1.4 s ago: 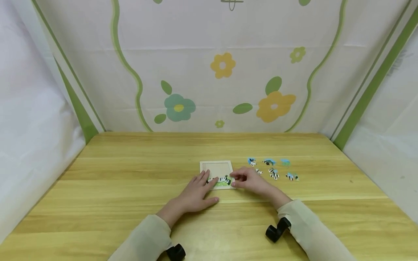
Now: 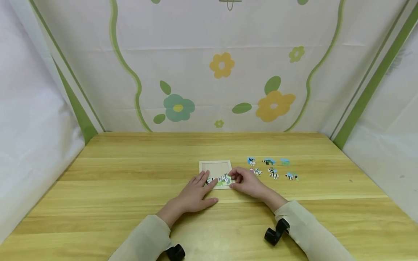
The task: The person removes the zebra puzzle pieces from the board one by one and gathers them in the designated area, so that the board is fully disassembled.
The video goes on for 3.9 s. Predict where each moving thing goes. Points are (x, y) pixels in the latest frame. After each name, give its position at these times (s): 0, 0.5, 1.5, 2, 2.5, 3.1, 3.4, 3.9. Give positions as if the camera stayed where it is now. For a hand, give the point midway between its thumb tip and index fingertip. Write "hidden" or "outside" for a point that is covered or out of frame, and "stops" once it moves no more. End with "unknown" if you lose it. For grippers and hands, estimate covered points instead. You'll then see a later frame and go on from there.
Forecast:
zebra hind leg puzzle piece: (227, 178) (226, 177) (279, 163) (301, 179) (302, 190) stops
right hand: (230, 182) (230, 180) (284, 166) (308, 182) (308, 191) stops

